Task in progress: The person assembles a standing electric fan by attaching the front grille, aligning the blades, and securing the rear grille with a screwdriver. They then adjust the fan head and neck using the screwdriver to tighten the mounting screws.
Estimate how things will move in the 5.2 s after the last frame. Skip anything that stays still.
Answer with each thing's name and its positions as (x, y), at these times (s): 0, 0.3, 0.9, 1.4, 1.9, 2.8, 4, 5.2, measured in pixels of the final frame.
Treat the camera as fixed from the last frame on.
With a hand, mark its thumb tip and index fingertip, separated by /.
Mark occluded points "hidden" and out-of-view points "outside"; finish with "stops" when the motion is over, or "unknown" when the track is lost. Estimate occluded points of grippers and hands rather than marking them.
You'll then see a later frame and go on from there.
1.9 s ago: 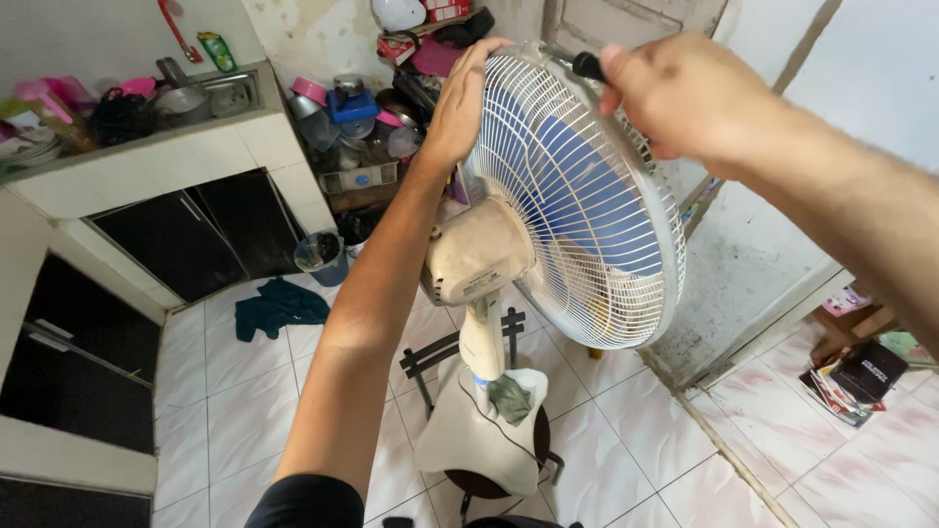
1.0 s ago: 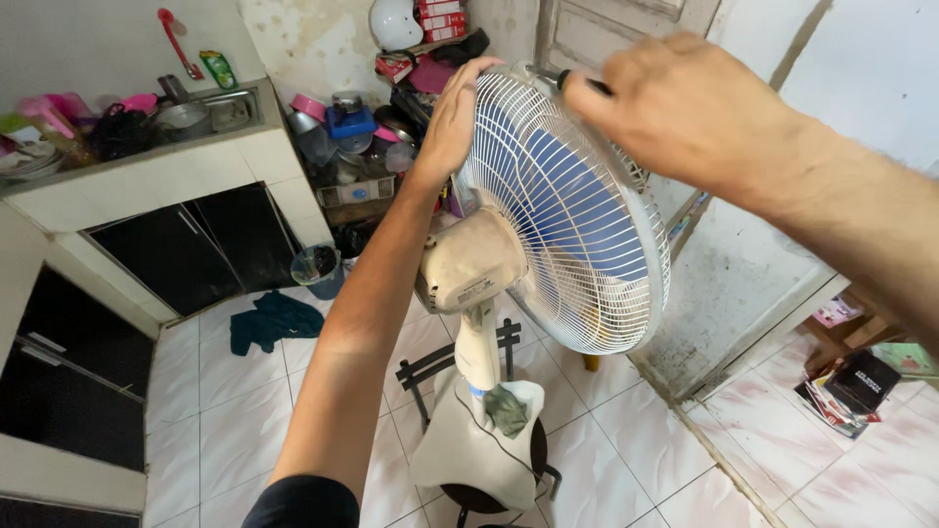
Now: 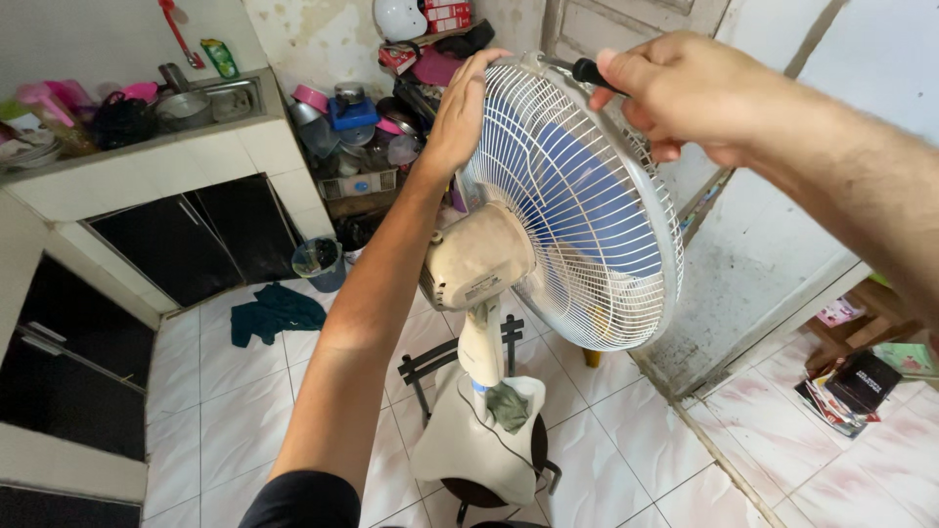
black-handled screwdriver: (588, 72) (582, 65) (583, 63) (583, 74) (585, 67) (601, 82) hidden (611, 434)
white standing fan with blue blades: (528, 261) (530, 265) (532, 262) (531, 260) (530, 262) (528, 261) (526, 267) (551, 327)
left hand: (474, 78)/(502, 57) (475, 78)/(503, 57) (476, 79)/(505, 56) (475, 77)/(504, 54) (475, 78)/(504, 55) (478, 78)/(507, 55) (487, 91)/(492, 77) (433, 271)/(433, 239)
right hand: (598, 88)/(613, 90) (639, 101)/(619, 75) (631, 86)/(635, 60) (605, 95)/(631, 96) (598, 74)/(618, 84) (613, 109)/(638, 80) (707, 101)/(719, 139) (628, 450)/(604, 409)

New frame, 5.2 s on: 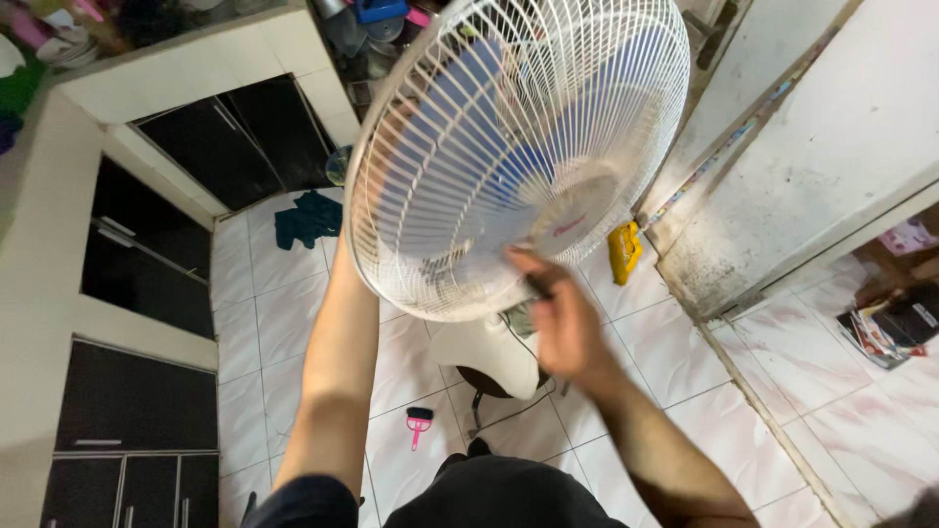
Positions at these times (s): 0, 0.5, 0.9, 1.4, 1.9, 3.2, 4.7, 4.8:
black-handled screwdriver: (538, 283) (708, 79) (734, 119) (695, 65) (719, 60) outside outside outside
white standing fan with blue blades: (514, 198) (551, 175) (555, 183) (544, 183) (555, 164) (476, 167) (491, 127) (493, 124)
left hand: (394, 132)/(400, 102) (516, 272)/(394, 226) (424, 208)/(362, 174) (412, 173)/(363, 155) (423, 209)/(374, 175) outside outside outside
right hand: (550, 296)/(537, 263) (706, 88)/(700, 75) (689, 149)/(710, 113) (671, 61)/(662, 47) (689, 70)/(699, 49) (630, 43)/(667, 32) outside outside

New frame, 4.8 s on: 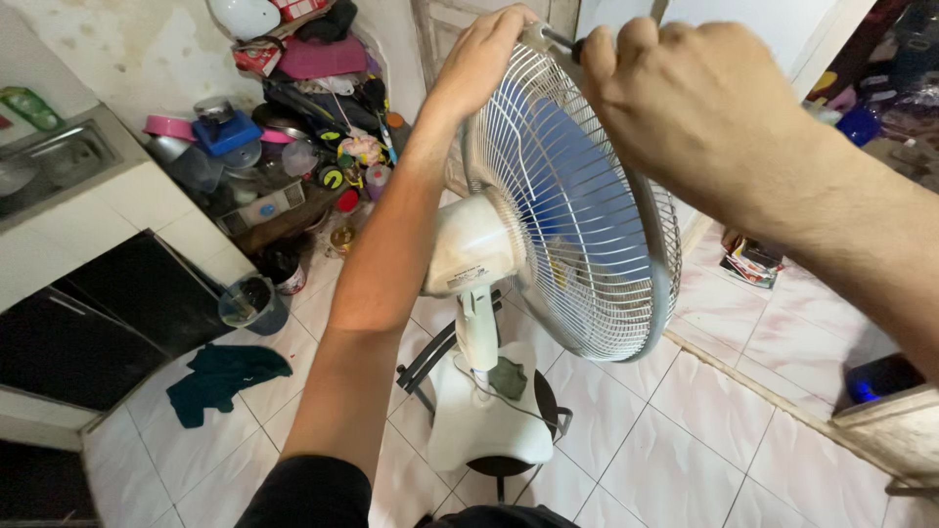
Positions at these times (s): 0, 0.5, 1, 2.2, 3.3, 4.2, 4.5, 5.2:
black-handled screwdriver: (580, 50) (586, 42) (675, 234) (531, 331) (520, 348) (540, 322) (543, 324) (543, 331)
white standing fan with blue blades: (528, 246) (533, 246) (548, 254) (556, 275) (562, 274) stops
left hand: (514, 16)/(533, 26) (506, 13)/(518, 18) (495, 122)/(493, 102) (512, 301)/(501, 273) (512, 306)/(504, 277) stops
right hand: (609, 76)/(641, 64) (590, 47)/(619, 78) (694, 267)/(702, 265) (533, 356)/(539, 333) (527, 356)/(533, 339) (541, 328)/(548, 332) (540, 316)/(540, 339) (545, 333)/(547, 339)

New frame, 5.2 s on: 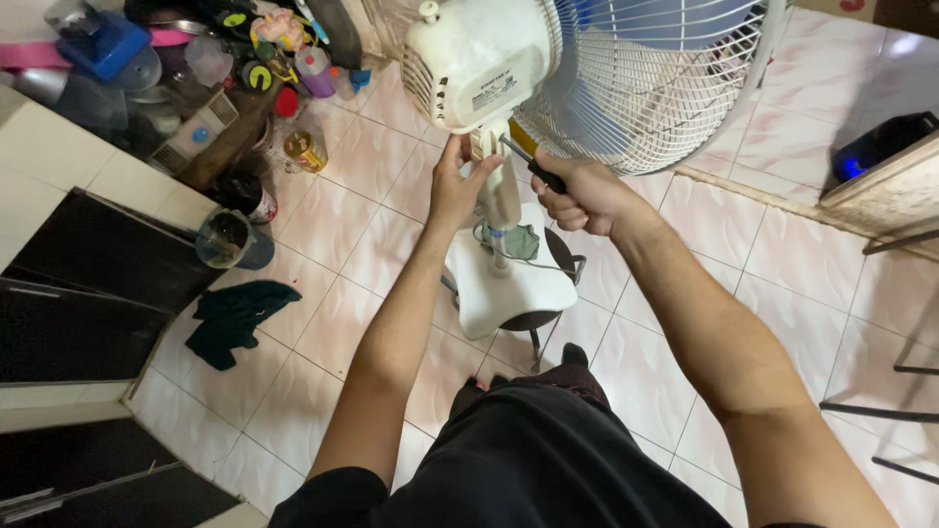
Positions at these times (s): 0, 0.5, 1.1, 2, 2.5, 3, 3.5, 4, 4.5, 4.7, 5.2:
black-handled screwdriver: (538, 170) (533, 164) (549, 145) (547, 115) (548, 105) (543, 110) (541, 118) (540, 123) (535, 118) (534, 113) (525, 118)
white standing fan with blue blades: (549, 106) (546, 100) (551, 90) (552, 74) (548, 69) (550, 71) (539, 70) (531, 88) (520, 79) stops
left hand: (500, 157)/(482, 130) (497, 155)/(480, 128) (489, 89)/(404, 12) (492, 96)/(392, 65) (499, 98)/(397, 69) (501, 98)/(395, 74) (489, 110)/(374, 83) (521, 103)/(503, 91) (511, 93)/(496, 83) stops
right hand: (541, 172)/(543, 178) (539, 165)/(534, 190) (554, 156)/(555, 143) (555, 122)/(549, 116) (556, 113)/(550, 108) (556, 115)/(546, 117) (548, 126)/(541, 121) (543, 134)/(540, 126) (540, 127)/(535, 115) (539, 125)/(534, 113) (534, 130)/(526, 128)

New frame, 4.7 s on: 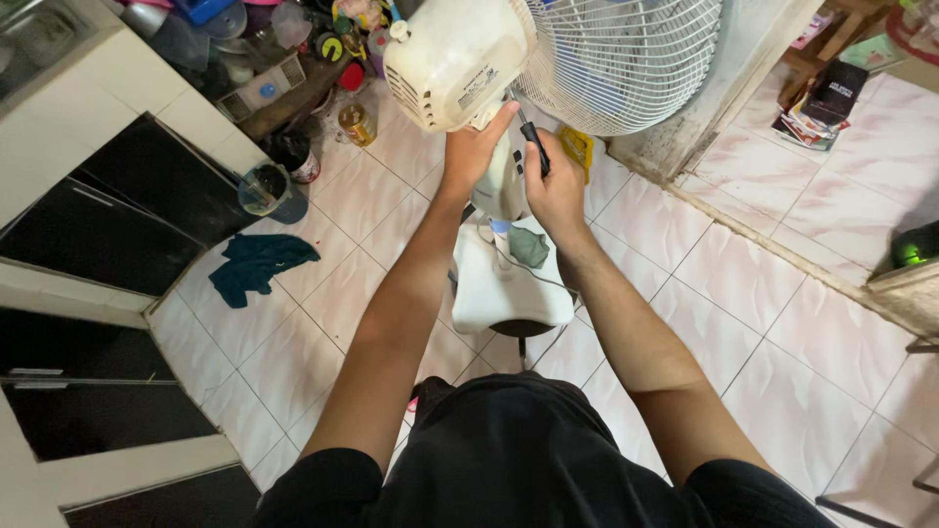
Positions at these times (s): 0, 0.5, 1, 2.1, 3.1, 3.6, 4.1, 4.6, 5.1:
black-handled screwdriver: (530, 133) (523, 137) (537, 126) (556, 127) (552, 116) (574, 147) (528, 210) (532, 199) (538, 167)
white standing fan with blue blades: (524, 95) (528, 92) (524, 98) (536, 100) (531, 98) (537, 107) (551, 120) (545, 123) (466, 112)
left hand: (513, 108)/(504, 96) (515, 112)/(507, 102) (512, 117)/(504, 112) (525, 194)/(480, 136) (520, 192)/(480, 133) (518, 200)/(490, 138) (519, 195)/(511, 139) (523, 196)/(509, 148) (516, 180)/(481, 146)
right hand: (531, 146)/(530, 134) (529, 150)/(524, 147) (546, 125)/(533, 147) (560, 128)/(564, 136) (550, 118)/(558, 145) (570, 154)/(578, 156) (527, 223)/(530, 215) (527, 215)/(539, 211) (543, 165)/(540, 172)

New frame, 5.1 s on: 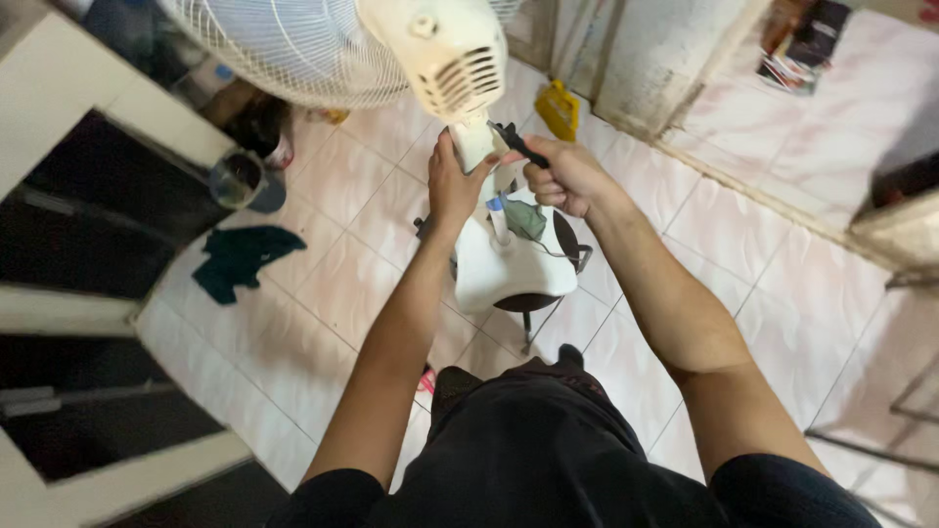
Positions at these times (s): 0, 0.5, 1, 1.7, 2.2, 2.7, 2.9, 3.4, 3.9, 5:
black-handled screwdriver: (518, 144) (515, 125) (507, 126) (510, 122) (512, 130) (527, 124) (539, 118) (546, 99) (528, 100) (531, 104)
white standing fan with blue blades: (437, 91) (433, 92) (422, 100) (419, 101) (421, 104) (436, 96) (444, 98) (445, 105) (439, 137) (445, 133)
left hand: (496, 159)/(456, 126) (497, 147)/(451, 133) (494, 152)/(448, 136) (496, 156)/(447, 137) (500, 156)/(446, 138) (513, 153)/(459, 132) (517, 153)/(468, 131) (526, 141)/(475, 132) (524, 142)/(475, 150) (535, 140)/(486, 148)
right hand: (523, 142)/(520, 149) (519, 136)/(513, 127) (515, 126)/(512, 138) (514, 124)/(517, 128) (517, 123)/(522, 127) (526, 119)/(531, 136) (541, 126)/(550, 116) (559, 87)/(560, 112) (520, 87)/(539, 110) (537, 106)/(540, 114)

